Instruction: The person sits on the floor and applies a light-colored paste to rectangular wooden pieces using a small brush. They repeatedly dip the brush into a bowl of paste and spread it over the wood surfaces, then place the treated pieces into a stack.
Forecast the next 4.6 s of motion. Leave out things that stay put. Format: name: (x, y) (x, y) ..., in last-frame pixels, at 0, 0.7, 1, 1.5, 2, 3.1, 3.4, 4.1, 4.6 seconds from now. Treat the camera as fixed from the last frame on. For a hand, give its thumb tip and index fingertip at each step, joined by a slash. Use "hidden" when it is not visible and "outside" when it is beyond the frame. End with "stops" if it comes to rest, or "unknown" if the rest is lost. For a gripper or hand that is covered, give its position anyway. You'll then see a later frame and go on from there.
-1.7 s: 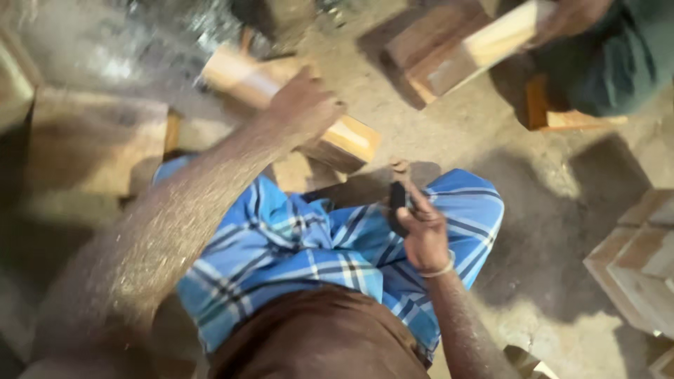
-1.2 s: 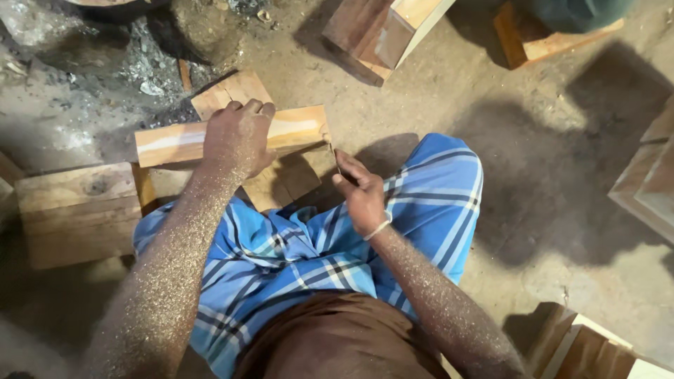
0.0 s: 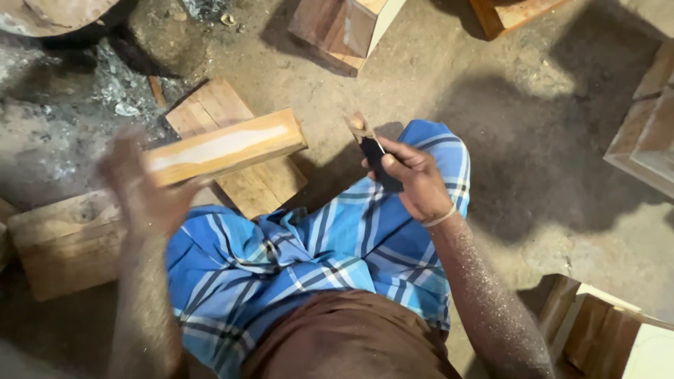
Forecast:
black-handled putty knife: (373, 151) outside outside (197, 5) (173, 58) (203, 90) (199, 130) (353, 168) (304, 126)
wooden box with white panel: (223, 151) (228, 153) (135, 197) (128, 145) (174, 105) (173, 101) (161, 99) (127, 168) (149, 155)
left hand: (207, 181)/(129, 129) (188, 200)/(152, 169) (157, 238)/(90, 208) (123, 124)/(77, 117) (124, 93)/(108, 85) (118, 96)/(108, 84) (114, 96)/(101, 80) (91, 162)/outside (217, 194)/(223, 155)
right hand: (381, 160)/(370, 139) outside outside (216, 2)/outside (195, 90)/(157, 62) (237, 119)/(202, 107) (259, 159)/(198, 138) (372, 196)/(360, 168) (316, 139)/(303, 116)

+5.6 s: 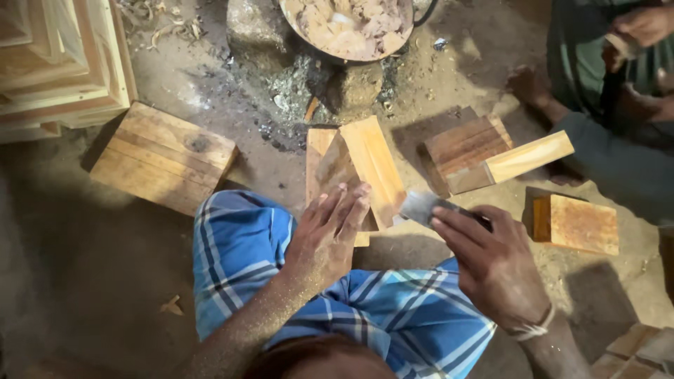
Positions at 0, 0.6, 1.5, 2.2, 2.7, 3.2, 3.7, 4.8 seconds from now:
black-handled putty knife: (440, 212) (427, 221) (441, 258) (424, 175) (434, 211) (421, 172) (413, 195) (436, 247)
wooden box with white panel: (360, 174) (366, 172) (339, 180) (327, 176) (325, 173) (319, 172) (312, 174) (313, 212)
left hand: (349, 229)/(364, 194) (372, 244)/(363, 193) (310, 203)/(312, 156) (307, 202)/(304, 154) (304, 204)/(303, 160) (298, 200)/(296, 167) (296, 199)/(293, 169) (342, 226)/(368, 233)
right hand: (465, 246)/(436, 216) (440, 258)/(425, 229) (445, 287)/(449, 263) (422, 206)/(420, 185) (440, 243)/(432, 216) (426, 196)/(424, 176) (422, 228)/(421, 206) (438, 259)/(438, 241)

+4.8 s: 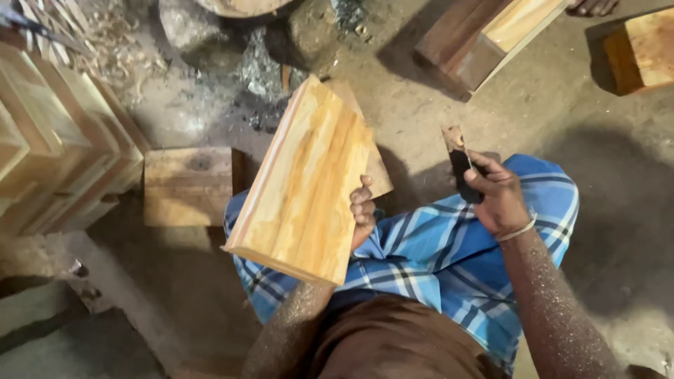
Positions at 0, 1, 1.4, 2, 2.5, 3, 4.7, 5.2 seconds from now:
black-handled putty knife: (461, 163) (454, 168) (451, 166) (465, 163) (560, 171) outside hidden hidden
wooden box with white panel: (302, 184) (295, 190) (297, 196) (320, 163) (420, 157) outside hidden hidden
left hand: (339, 185)/(367, 181) (330, 193)/(359, 189) (337, 199)/(364, 199) (284, 163)/(329, 149) (381, 162)/(370, 155) (581, 315)/(588, 269) (366, 215)/(360, 193) outside
right hand: (467, 176)/(463, 155) (463, 176)/(454, 157) (463, 173)/(452, 157) (466, 171)/(457, 150) (489, 204)/(540, 156) outside unknown

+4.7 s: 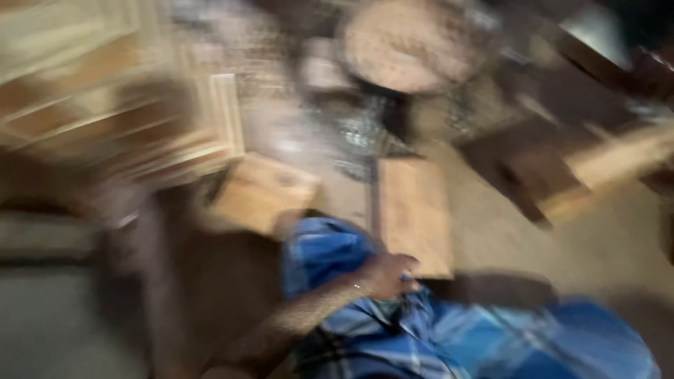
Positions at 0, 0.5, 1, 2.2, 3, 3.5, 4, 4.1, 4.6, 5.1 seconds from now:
black-handled putty knife: hidden hidden hidden (497, 249) (405, 56) (433, 76) (437, 86) (434, 86) (471, 121) (450, 88)
wooden box with pale stripe: hidden hidden (32, 37) (420, 217) (417, 216) (418, 221) (421, 225) stops
left hand: (414, 288)/(414, 264) outside (1, 55)/outside (385, 216)/(377, 210) (395, 218)/(382, 213) (396, 218)/(384, 213) stops

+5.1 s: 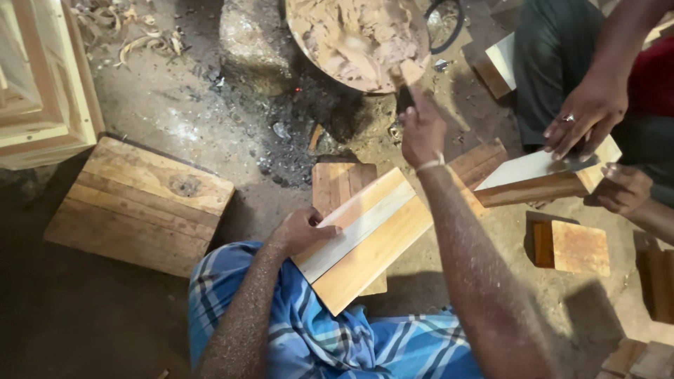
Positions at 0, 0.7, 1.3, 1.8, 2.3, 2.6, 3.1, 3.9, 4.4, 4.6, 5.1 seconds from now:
black-handled putty knife: (403, 93) (431, 213) (419, 258) (409, 270) (360, 283) (340, 305) (360, 290) (407, 79) (358, 285) (338, 300) (361, 285)
wooden box with pale stripe: (362, 240) (357, 233) (356, 227) (359, 228) (367, 230) (366, 227) (367, 232) (369, 236) (370, 229) stops
left hand: (337, 234)/(320, 227) (332, 229)/(320, 223) (327, 229)/(320, 222) (331, 229)/(322, 221) (339, 225)/(328, 218) (339, 225)/(328, 218) (339, 225)/(330, 220) (337, 238)/(338, 226) (332, 230)/(325, 222) stops
right hand: (414, 107)/(414, 88) (441, 231)/(429, 210) (419, 272)/(422, 253) (415, 285)/(415, 268) (365, 323)/(366, 288) (342, 329)/(339, 299) (365, 304)/(361, 279) (417, 72)/(414, 68) (362, 315)/(362, 280) (346, 327)/(341, 297) (367, 302)/(362, 280)

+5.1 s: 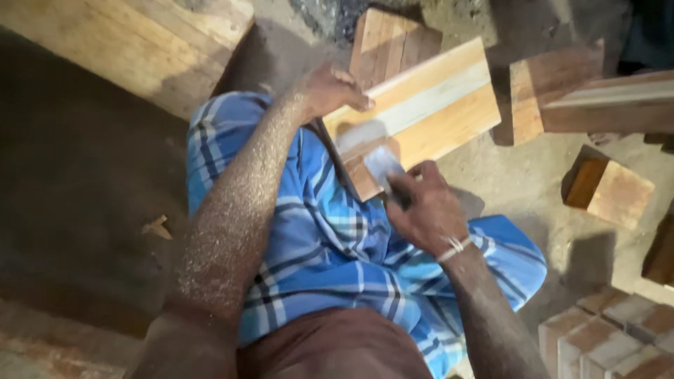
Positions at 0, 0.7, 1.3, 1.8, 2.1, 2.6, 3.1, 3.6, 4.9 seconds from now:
black-handled putty knife: (391, 176) (446, 145) (494, 115) (376, 189) (459, 126) (451, 198) (473, 91) outside (380, 190)
wooden box with pale stripe: (411, 117) (408, 121) (405, 121) (406, 120) (409, 118) (411, 119) (401, 122) (383, 112) (418, 117)
left hand: (369, 108)/(360, 103) (364, 110)/(352, 103) (364, 111)/(349, 106) (362, 110)/(347, 104) (368, 105)/(345, 77) (366, 108)/(355, 94) (384, 186)/(362, 176) (325, 36)/(322, 32) (355, 270)/(337, 249)
right hand: (393, 195)/(393, 171) (449, 164)/(451, 141) (497, 136)/(501, 116) (384, 208)/(394, 189) (438, 131)/(445, 139) (459, 200)/(440, 184) (467, 110)/(486, 93) outside (373, 214)/(383, 186)

